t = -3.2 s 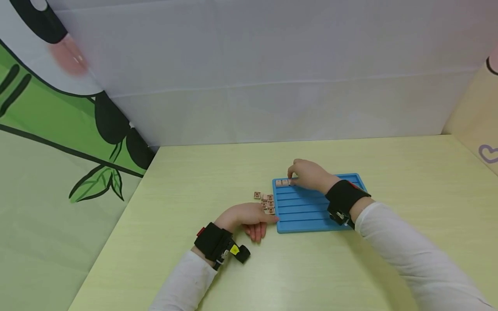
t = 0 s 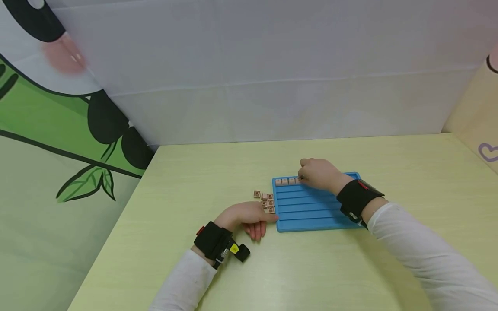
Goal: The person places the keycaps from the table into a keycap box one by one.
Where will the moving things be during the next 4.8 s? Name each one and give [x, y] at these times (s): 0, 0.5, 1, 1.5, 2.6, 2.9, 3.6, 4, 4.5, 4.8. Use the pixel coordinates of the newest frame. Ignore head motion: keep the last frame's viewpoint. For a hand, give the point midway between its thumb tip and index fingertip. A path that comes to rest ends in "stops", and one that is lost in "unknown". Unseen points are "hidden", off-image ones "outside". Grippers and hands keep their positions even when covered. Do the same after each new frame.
small pink keycap: [291, 181] [287, 192] stops
small pink keycap: [297, 181] [294, 193] stops
small pink keycap: hidden hidden hidden hidden [319, 179] [320, 187] [316, 190] [314, 195] stops
left hand: [264, 227] [258, 235] [258, 235] [261, 231] [258, 235] [255, 239] [249, 246] stops
right hand: [293, 180] [297, 187] [294, 187] [304, 172] [307, 178] [307, 189] [306, 189] [305, 194] stops

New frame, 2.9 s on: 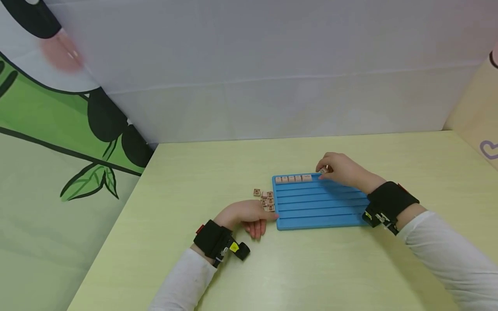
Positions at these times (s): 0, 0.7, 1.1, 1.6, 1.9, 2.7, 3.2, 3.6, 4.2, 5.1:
small pink keycap: [323, 171] [320, 175] [318, 179] [316, 181] [316, 182] [316, 180] [315, 176] [314, 178] [312, 189] [312, 189]
right hand: [310, 174] [310, 174] [309, 179] [308, 180] [309, 181] [308, 179] [308, 176] [307, 178] [306, 184] [266, 187]

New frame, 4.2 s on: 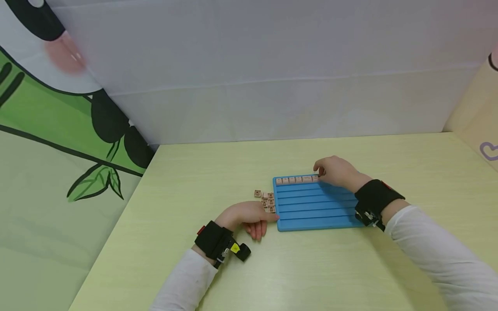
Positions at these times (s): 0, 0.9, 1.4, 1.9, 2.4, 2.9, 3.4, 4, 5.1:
small pink keycap: [271, 195] [271, 195] [271, 195] [269, 195] [270, 194] [277, 180] [290, 177] [293, 179] [294, 181]
right hand: [309, 175] [271, 179] [261, 193] [260, 195] [260, 196] [266, 185] [279, 179] [283, 183] [284, 187]

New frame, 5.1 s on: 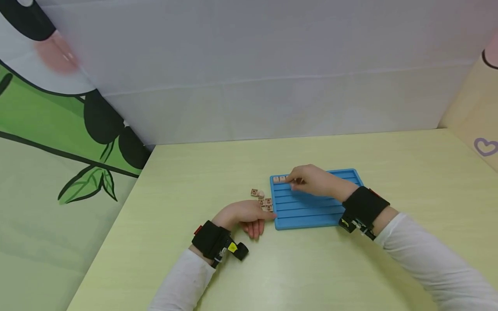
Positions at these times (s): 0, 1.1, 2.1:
small pink keycap: [291, 181] [317, 168] hidden
right hand: [280, 185] [305, 170] unknown

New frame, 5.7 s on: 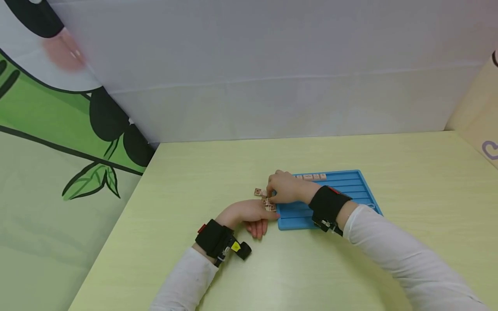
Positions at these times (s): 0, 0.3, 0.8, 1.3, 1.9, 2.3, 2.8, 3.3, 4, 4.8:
small pink keycap: [271, 200] [270, 201] [266, 190] [280, 178] [293, 181] [296, 182] [300, 188] [305, 187] [311, 179] [331, 180]
left hand: [265, 224] [263, 226] [259, 233] [259, 234] [259, 234] [259, 234] [258, 236] [260, 233] [263, 229] unknown
right hand: [262, 200] [261, 202] [256, 194] [266, 183] [280, 184] [285, 181] [289, 190] [291, 192] [299, 180] [321, 181]

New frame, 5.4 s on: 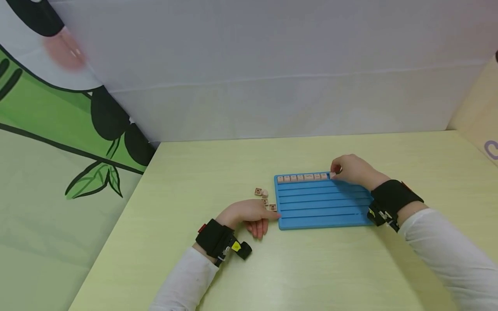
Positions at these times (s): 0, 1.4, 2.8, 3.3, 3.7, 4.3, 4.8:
right hand: [324, 176] [322, 176] [264, 193] [264, 200] [264, 201] [266, 199] [264, 202]

